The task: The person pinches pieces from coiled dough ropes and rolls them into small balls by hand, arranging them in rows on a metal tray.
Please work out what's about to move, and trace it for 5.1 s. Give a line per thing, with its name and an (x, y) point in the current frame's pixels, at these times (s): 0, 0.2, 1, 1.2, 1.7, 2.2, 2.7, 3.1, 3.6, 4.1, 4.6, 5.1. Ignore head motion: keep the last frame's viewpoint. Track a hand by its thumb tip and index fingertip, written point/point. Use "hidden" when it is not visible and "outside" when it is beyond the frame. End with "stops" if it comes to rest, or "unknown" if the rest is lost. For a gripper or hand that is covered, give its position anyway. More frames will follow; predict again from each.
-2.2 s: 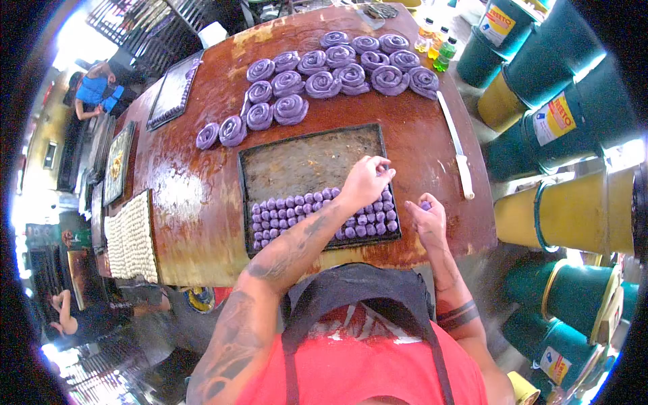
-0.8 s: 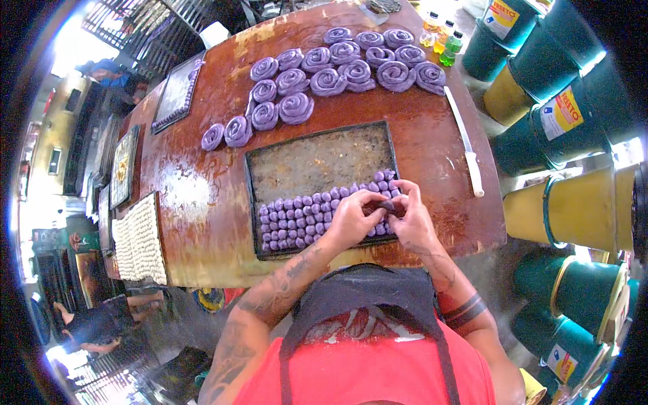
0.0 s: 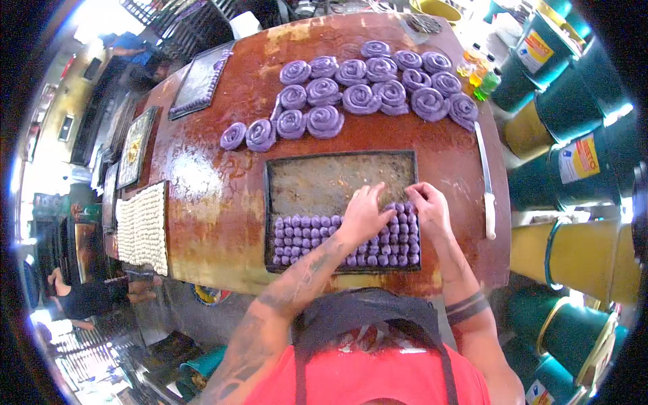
purple dough rope: (325, 122) (325, 122) (389, 203) (433, 249) (478, 230) (463, 222) (463, 218) (465, 205) (464, 220) (464, 216) (463, 201) (464, 214)
purple dough ball: hidden hidden hidden hidden hidden (383, 242) (347, 202) hidden hidden hidden hidden hidden
left hand: (390, 209)/(381, 185) (351, 217)/(345, 204) (379, 213)/(377, 190) (421, 272)/(430, 247) (421, 260)/(423, 246) (386, 247)/(385, 237) (350, 203)/(351, 196) (384, 209)/(380, 198) (396, 239)/(398, 228) (347, 208)/(346, 199) (374, 209)/(372, 196) (398, 233)/(397, 222)
right hand: (409, 191)/(407, 192) (360, 137)/(363, 142) (409, 180)/(408, 180) (457, 229)/(440, 229) (512, 289)/(516, 286) (383, 252)/(384, 236) (385, 252)/(385, 241) (454, 234)/(450, 237) (393, 242)/(394, 232) (395, 254)/(394, 241) (434, 235)/(435, 240) (401, 242)/(403, 228)

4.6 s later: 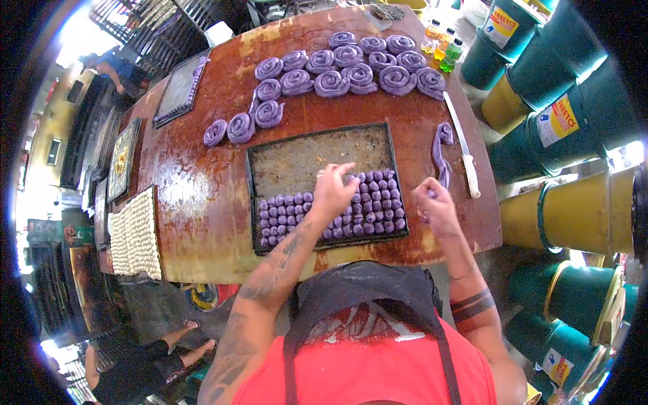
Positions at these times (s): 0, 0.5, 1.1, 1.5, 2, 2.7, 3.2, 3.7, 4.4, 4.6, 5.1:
purple dough rope: (439, 158) (442, 170) (440, 168) (436, 159) (434, 167) (442, 161) (422, 170) (423, 169) (427, 163) stops
purple dough ball: hidden (380, 190) (335, 173) hidden hidden hidden hidden hidden hidden hidden hidden
purple dough ball: hidden hidden hidden hidden hidden hidden hidden hidden hidden (366, 193) (295, 186)
left hand: (353, 178)/(350, 166) (379, 196)/(377, 186) (336, 177)/(333, 171) (375, 189)/(374, 179) (374, 208)/(374, 201) (329, 183)/(322, 167) (360, 208)/(359, 199) (306, 196)/(302, 187) (375, 194)/(377, 186) (365, 197)/(362, 191) (297, 187)/(297, 182)
right hand: (415, 192)/(417, 198) (383, 205)/(384, 191) (398, 216)/(394, 201) (404, 193)/(407, 201) (373, 211)/(377, 201) (505, 169)/(498, 180) (356, 214)/(356, 210) (360, 221)/(358, 210) (371, 196)/(365, 190) (367, 200)/(365, 193) (376, 215)/(374, 199)

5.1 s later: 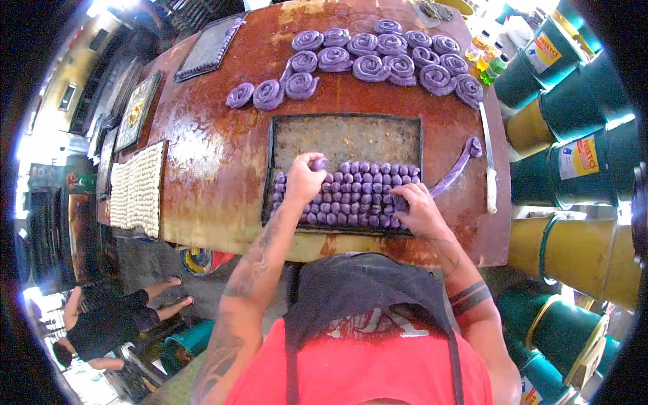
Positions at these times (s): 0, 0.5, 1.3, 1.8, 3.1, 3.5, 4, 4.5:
purple dough rope: (457, 170) (459, 162) (454, 166) (472, 163) (466, 167) (451, 178) (451, 177) (461, 173)
left hand: (320, 166)/(320, 161) (363, 173)/(363, 162) (317, 168)/(315, 158) (333, 164)/(328, 148) (326, 166)/(324, 153) (389, 194)/(391, 182) (311, 174)/(311, 166) (324, 164)/(321, 152)
right hand: (396, 210)/(396, 194) (406, 187)/(409, 189) (398, 204)/(395, 191) (441, 184)/(442, 182) (439, 184)/(437, 182) (383, 199)/(383, 192) (379, 208)/(380, 193) (416, 181)/(417, 187)

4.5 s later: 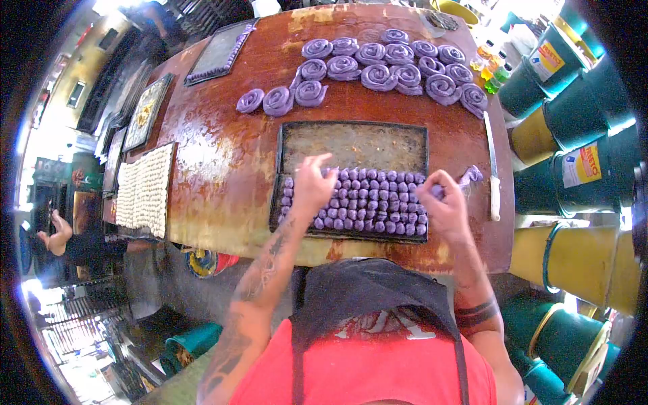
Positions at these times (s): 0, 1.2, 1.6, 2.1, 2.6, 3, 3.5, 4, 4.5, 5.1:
purple dough rope: (465, 180) (466, 179) (453, 193) (454, 192) (458, 188) (453, 192) (455, 191) (455, 194) (449, 203) (466, 198)
purple dough ball: hidden hidden hidden hidden hidden (388, 195) (281, 170) (293, 172) (293, 172) hidden
left hand: (333, 170)/(330, 158) (310, 174)/(305, 163) (402, 204)/(403, 190) (312, 177)/(309, 170) (342, 171)/(341, 160) (383, 197)/(382, 189) (282, 169)/(281, 162) (376, 177)/(380, 168) (389, 203)/(390, 200) (424, 170)/(421, 160)
right hand: (422, 188)/(422, 193) (435, 183)/(434, 192) (393, 200)/(394, 193) (390, 211)/(392, 201) (403, 194)/(413, 192) (389, 199)/(388, 191) (398, 211)/(397, 200) (411, 191)/(416, 195) (389, 210)/(392, 201) (458, 196)/(462, 199)

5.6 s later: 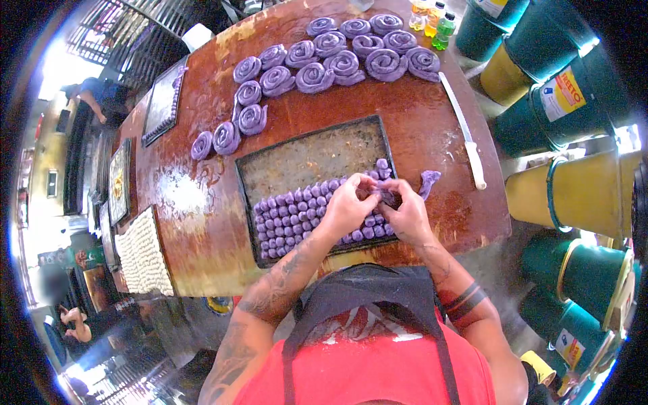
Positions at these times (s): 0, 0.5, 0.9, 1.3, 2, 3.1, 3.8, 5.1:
purple dough rope: (426, 184) (427, 183) (426, 180) (425, 181) (411, 211) (416, 193) (412, 199) (412, 199)
dark metal baking tray: (317, 187) (317, 187) (317, 187) (317, 187) (317, 187) (281, 223) (300, 211) (303, 207)
purple dough ball: (378, 187) (361, 155) (336, 186) (308, 221) stops
purple dough ball: hidden hidden hidden (387, 189) (360, 168) hidden (333, 188) (333, 188)
left hand: (378, 192)/(375, 188) (365, 158)/(364, 154) (387, 178)/(387, 167) (382, 191)/(380, 185) (366, 170)/(359, 164) (301, 204)/(297, 188) (228, 241)/(228, 244) (231, 244)/(229, 238)
right hand: (381, 202)/(385, 189) (388, 218)/(383, 207) (395, 192)/(403, 197) (391, 198)/(393, 184) (400, 175)/(402, 170) (394, 213)/(386, 209) (352, 201)/(356, 190) (420, 320)/(419, 316)

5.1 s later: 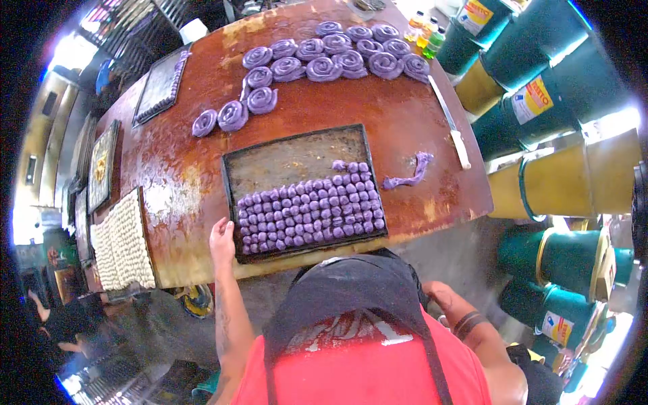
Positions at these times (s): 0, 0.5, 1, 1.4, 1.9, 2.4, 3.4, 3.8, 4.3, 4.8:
dark metal baking tray: (302, 190) (305, 193) (308, 189) (315, 186) (321, 185) stops
left hand: (229, 223)/(225, 219) (231, 208)/(231, 211) (233, 204)/(224, 199) (260, 180)/(248, 170) (276, 171)/(266, 160) (282, 174)/(272, 162) (295, 169)/(286, 158) (301, 167)/(290, 155) (294, 172)/(283, 160) (289, 177)/(279, 165)
right hand: (420, 300)/(417, 297) (415, 319)/(414, 316) (406, 304)/(408, 302) (456, 291)/(455, 288) (463, 279)/(461, 279) (479, 281)/(480, 277) (481, 279)/(486, 272) (475, 270)/(477, 258) (477, 268)/(479, 256) (474, 270)/(480, 262)

